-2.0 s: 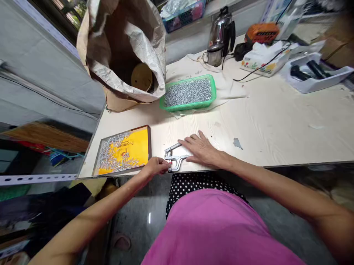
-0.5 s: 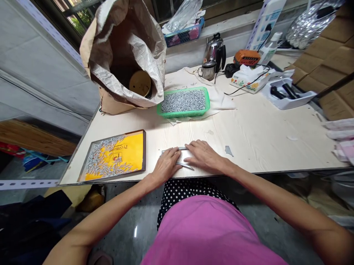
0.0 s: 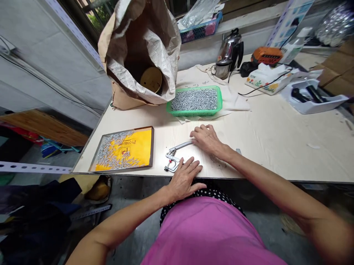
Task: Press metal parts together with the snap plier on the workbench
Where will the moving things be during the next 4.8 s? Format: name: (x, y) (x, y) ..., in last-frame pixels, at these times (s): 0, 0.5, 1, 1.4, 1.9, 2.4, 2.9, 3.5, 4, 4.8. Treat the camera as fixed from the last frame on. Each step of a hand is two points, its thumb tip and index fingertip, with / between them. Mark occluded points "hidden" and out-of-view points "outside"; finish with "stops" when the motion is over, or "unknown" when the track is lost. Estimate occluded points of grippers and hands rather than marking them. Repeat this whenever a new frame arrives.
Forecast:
silver snap plier: (176, 158) (180, 156) (181, 156) (181, 156) (184, 154) (186, 156) (186, 156) (187, 156) (187, 156) (192, 153)
left hand: (206, 187)/(204, 168) (207, 188)/(202, 166) (130, 151)/(132, 152) (122, 156)/(124, 158) (157, 160)/(157, 160) (183, 161)/(179, 165) (182, 164)/(180, 166) (183, 166)/(181, 169) (182, 165)/(179, 170) (200, 160)/(201, 151)
right hand: (191, 140)/(191, 139) (161, 162)/(162, 163) (190, 101)/(191, 99) (186, 149)/(183, 147) (197, 158)/(197, 161) (201, 158)/(201, 160) (203, 157)/(202, 160) (200, 164)/(192, 139) (198, 160)/(196, 145) (204, 161)/(205, 154)

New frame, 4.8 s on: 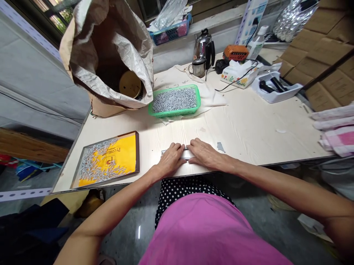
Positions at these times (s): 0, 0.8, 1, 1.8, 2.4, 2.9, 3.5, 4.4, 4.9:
silver snap plier: (177, 154) (174, 155) (171, 158) (169, 160) (168, 163) (171, 162) stops
left hand: (185, 160)/(186, 150) (187, 167)/(186, 154) (196, 180)/(195, 162) (154, 183)/(157, 179) (103, 160)/(106, 162) (117, 155)/(119, 156) (167, 166)/(164, 173) (172, 170)/(162, 175) (171, 170)/(164, 175)
right hand: (190, 160)/(189, 153) (188, 158)/(187, 146) (186, 147)/(186, 144) (162, 172)/(164, 175) (172, 104)/(168, 98) (185, 167)/(178, 162) (187, 164)/(183, 163) (189, 164)/(183, 165) (182, 153)/(175, 152)

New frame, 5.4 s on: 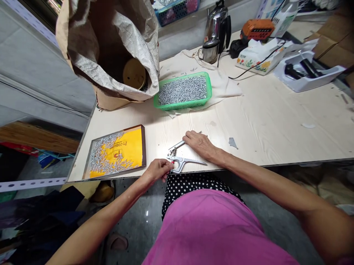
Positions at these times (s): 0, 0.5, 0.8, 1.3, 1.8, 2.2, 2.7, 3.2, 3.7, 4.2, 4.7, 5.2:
left hand: (177, 166)/(172, 170) (176, 165)/(171, 170) (186, 179)/(189, 177) (193, 176)/(196, 175) (172, 160)/(171, 164) (178, 164)/(171, 170) (180, 165)/(169, 172) (179, 166)/(172, 170) (179, 165)/(172, 169) stops
right hand: (188, 141)/(187, 143) (193, 139)/(192, 140) (197, 138)/(194, 141) (195, 136)/(194, 140) (196, 137)/(193, 141) (197, 137)/(193, 141) (196, 137)/(193, 140) (196, 136)/(193, 139) (194, 163)/(190, 138) (195, 161)/(189, 141) (195, 162)/(191, 144) (196, 162)/(193, 147)

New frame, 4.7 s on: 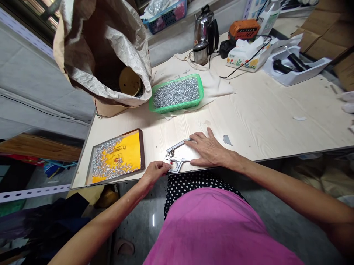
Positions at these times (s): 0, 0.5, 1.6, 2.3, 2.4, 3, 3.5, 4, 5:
silver snap plier: (178, 158) (178, 157) (177, 157) (177, 156) (178, 156) (178, 157) (180, 155) (179, 157) (175, 149)
left hand: (175, 165)/(170, 171) (174, 163)/(170, 171) (172, 166)/(169, 171) (172, 166)/(169, 171) (172, 166)/(169, 171) (171, 166)/(168, 172) (194, 160)/(196, 147) (191, 160)/(191, 161) (198, 163)/(199, 154)
right hand: (191, 161)/(187, 144) (192, 161)/(189, 147) (192, 160)/(191, 165) (193, 161)/(189, 135) (193, 164)/(189, 136) (194, 160)/(195, 148) (193, 160)/(194, 150) (194, 159)/(193, 160) (173, 151)/(172, 152)

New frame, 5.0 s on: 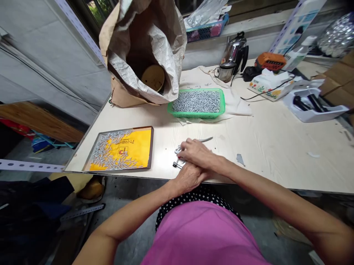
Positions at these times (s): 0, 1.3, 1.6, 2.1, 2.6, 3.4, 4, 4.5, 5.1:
left hand: (208, 174)/(210, 165) (124, 136)/(126, 140) (150, 144)/(150, 146) (179, 158)/(176, 160) (180, 160)/(175, 163) (179, 162)/(176, 164) (180, 162)/(174, 166) (197, 159)/(198, 151) (198, 160)/(197, 153)
right hand: (183, 156)/(183, 157) (200, 165)/(193, 161) (201, 162)/(199, 164) (200, 162)/(200, 164) (202, 161)/(200, 165) (198, 167)/(199, 142) (198, 161)/(200, 146) (199, 159)/(200, 152) (198, 160)/(199, 151)

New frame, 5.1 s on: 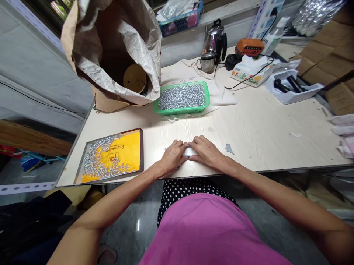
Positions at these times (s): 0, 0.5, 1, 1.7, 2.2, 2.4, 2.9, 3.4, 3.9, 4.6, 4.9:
silver snap plier: (179, 152) (176, 155) (174, 157) (173, 160) (173, 160) (173, 160) (173, 160) (173, 160) (173, 159) (176, 159) (176, 158)
left hand: (189, 156)/(187, 149) (196, 173)/(199, 162) (148, 172)/(151, 169) (115, 161)/(115, 162) (116, 158)/(118, 158) (119, 156)/(121, 155) (123, 161)/(121, 164) (121, 164)/(118, 167) (147, 165)/(147, 166) (170, 164)/(167, 167) (170, 165)/(167, 167)
right hand: (189, 156)/(189, 147) (190, 136)/(191, 137) (171, 165)/(171, 170) (176, 118)/(175, 111) (167, 155)/(166, 158) (139, 154)/(139, 157) (122, 159)/(122, 161) (118, 162)/(117, 164) (169, 155)/(168, 155) (191, 161)/(190, 164) (192, 160)/(190, 165)

